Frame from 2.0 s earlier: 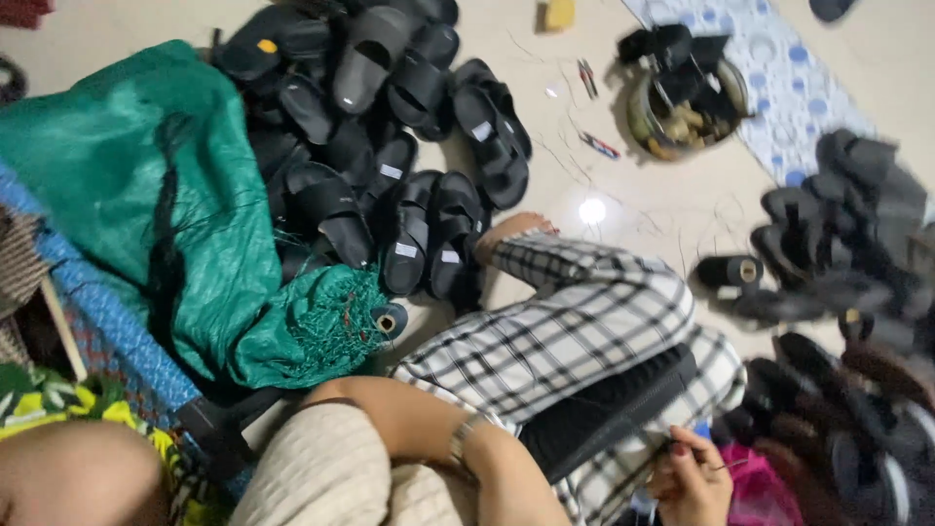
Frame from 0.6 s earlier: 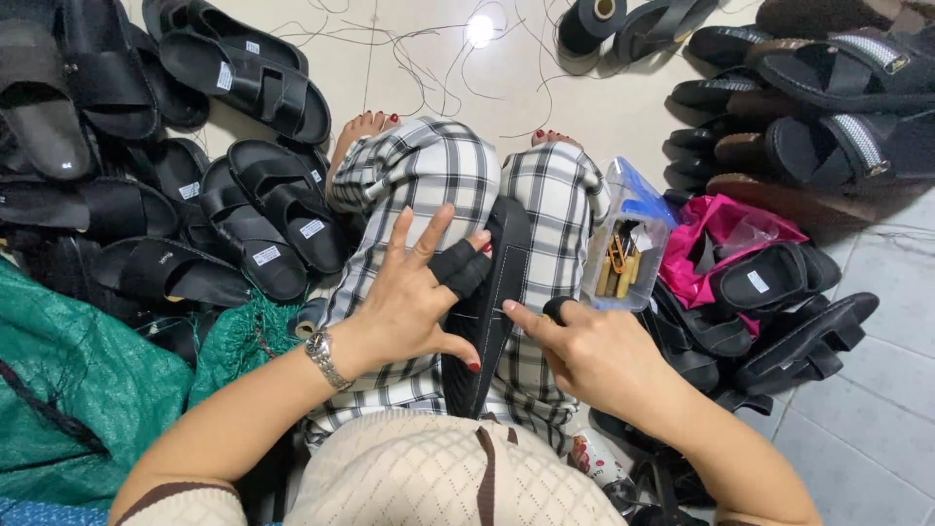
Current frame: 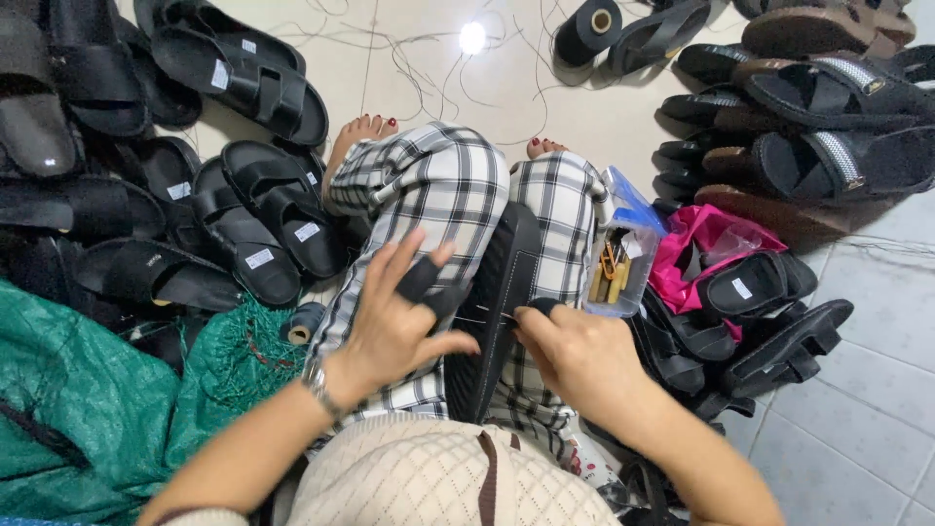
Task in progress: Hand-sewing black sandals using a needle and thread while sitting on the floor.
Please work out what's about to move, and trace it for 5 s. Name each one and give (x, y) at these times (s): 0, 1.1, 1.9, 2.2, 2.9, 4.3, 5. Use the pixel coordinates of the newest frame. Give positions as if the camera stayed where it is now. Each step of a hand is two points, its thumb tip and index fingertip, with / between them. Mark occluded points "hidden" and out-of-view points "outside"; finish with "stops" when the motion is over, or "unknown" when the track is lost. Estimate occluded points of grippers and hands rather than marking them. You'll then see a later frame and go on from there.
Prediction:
wooden-handled sewing awl: (519, 317) (558, 349) (754, 313) (553, 337) (592, 287) (524, 306) (542, 324)
length of black sewing thread: (470, 320) (487, 321) (513, 315) (511, 320) (521, 308) hidden hidden
left hand: (473, 358)/(466, 283) (477, 379)/(466, 300) (300, 272)/(286, 286) (464, 348)/(436, 348) (468, 361)/(428, 384) (482, 349)/(506, 237) (500, 359)/(472, 360)
right hand: (531, 332)/(522, 320) (525, 359)/(526, 349) (744, 305)/(750, 292) (539, 348)/(549, 305) (558, 265)/(559, 270) (549, 323)/(513, 294) (584, 366)/(547, 312)

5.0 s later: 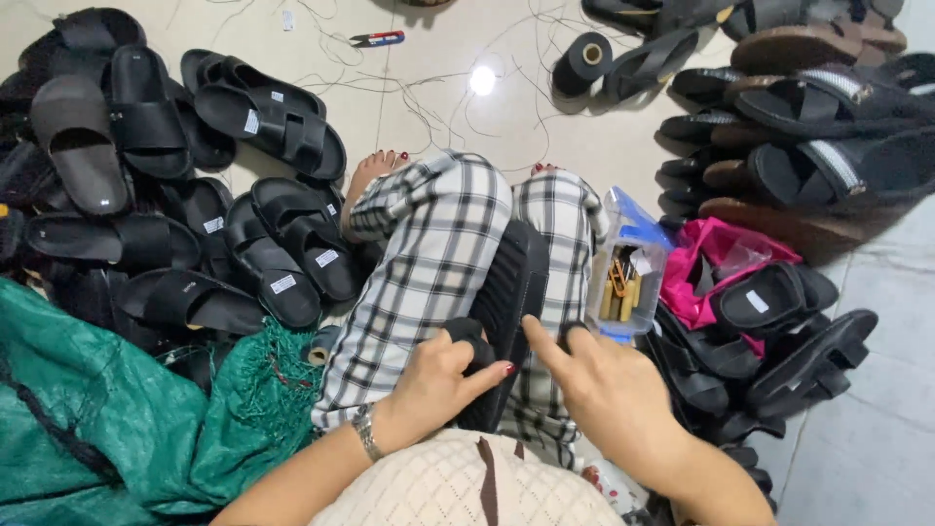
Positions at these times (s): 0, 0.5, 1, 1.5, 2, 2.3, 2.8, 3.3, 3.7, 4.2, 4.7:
black sandal with stitched sole: (504, 324) (498, 338) (495, 335) (491, 329) (491, 329) (491, 329) (484, 336) (485, 330) (488, 334) (494, 328) (494, 328)
wooden-handled sewing awl: (538, 336) (535, 339) (527, 338) (517, 319) (517, 322) (520, 323) (508, 327) (584, 346) (593, 361) (682, 353) (561, 355)
length of black sewing thread: hidden (481, 336) (478, 326) (476, 316) (475, 323) (490, 324) (466, 312) (495, 323) (509, 332) (508, 315) (507, 329)
left hand: (501, 372)/(474, 373) (438, 332)/(420, 244) (481, 379)/(503, 273) (449, 353)/(456, 344) (454, 360)/(455, 348) (477, 346)/(476, 339) (462, 323)/(461, 311) (498, 363)/(456, 334) (499, 374)/(466, 314) (407, 317)/(400, 319) (450, 364)/(423, 366)
right hand: (579, 376)/(541, 323) (564, 366)/(529, 327) (552, 371)/(516, 327) (528, 330)/(519, 320) (528, 338)/(527, 322) (528, 335)/(521, 319) (521, 340)/(506, 324) (600, 384)/(569, 339) (563, 374)/(558, 380) (658, 315)/(659, 307) (530, 355)/(537, 323)

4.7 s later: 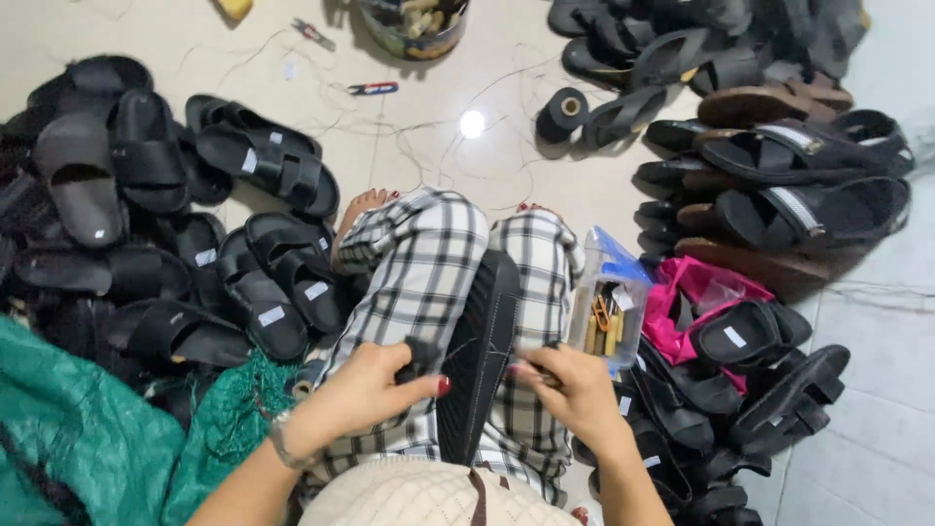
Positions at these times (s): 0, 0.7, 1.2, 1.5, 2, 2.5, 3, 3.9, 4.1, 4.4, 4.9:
wooden-handled sewing awl: (544, 374) (580, 315) (571, 344) (519, 337) (507, 341) (501, 335) (496, 338) (498, 344) (491, 343) (519, 362) (542, 362)
length of black sewing thread: (491, 351) (503, 339) (495, 344) (487, 343) (474, 341) (462, 340) (458, 354) (468, 347) (461, 345) (473, 347) (488, 346)
left hand: (438, 387)/(412, 391) (433, 402)/(405, 428) (486, 381)/(459, 323) (472, 388)/(471, 286) (466, 395)/(476, 290) (465, 373)/(455, 316) (428, 371)/(424, 372) (452, 355)/(454, 346) (457, 356)/(451, 354) (492, 389)/(447, 360) (486, 391)/(460, 316)
right hand: (514, 375)/(519, 344) (546, 315)/(551, 305) (549, 344)/(538, 308) (536, 354)/(504, 324) (528, 361)/(495, 339) (506, 347)/(505, 334) (507, 352)/(502, 336) (506, 353)/(499, 334) (501, 352)/(496, 338) (553, 389)/(519, 356) (511, 369)/(511, 361)

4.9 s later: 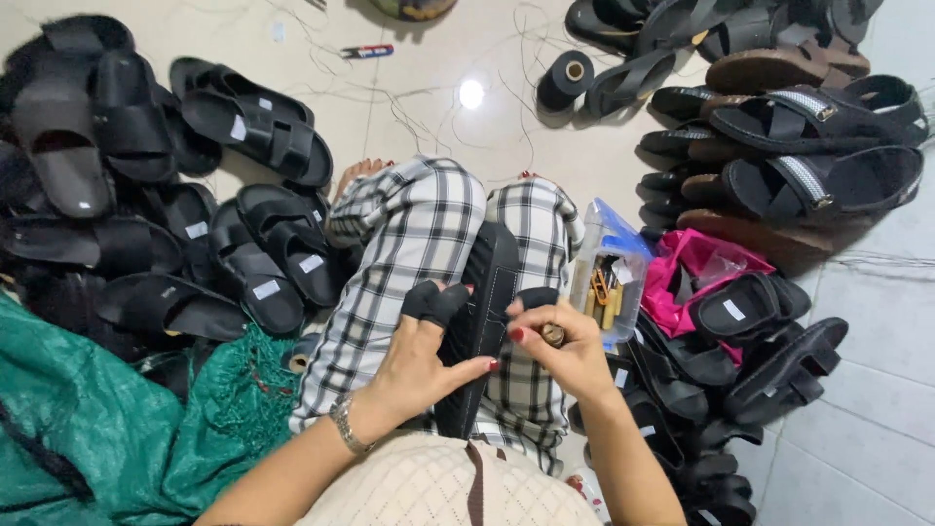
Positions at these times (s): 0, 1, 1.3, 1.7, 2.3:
black sandal with stitched sole: (476, 330) (485, 332) (480, 332) (485, 326) (417, 306)
wooden-handled sewing awl: (552, 335) (549, 346) (569, 314) (550, 302) (572, 306)
left hand: (493, 364)/(467, 285) (458, 360)/(422, 375) (463, 323)/(446, 322) (444, 363)/(403, 400) (422, 389)/(374, 375)
right hand: (519, 341)/(519, 332) (527, 337)/(526, 319) (540, 315)/(531, 327) (513, 289)/(512, 301) (568, 313)/(571, 289)

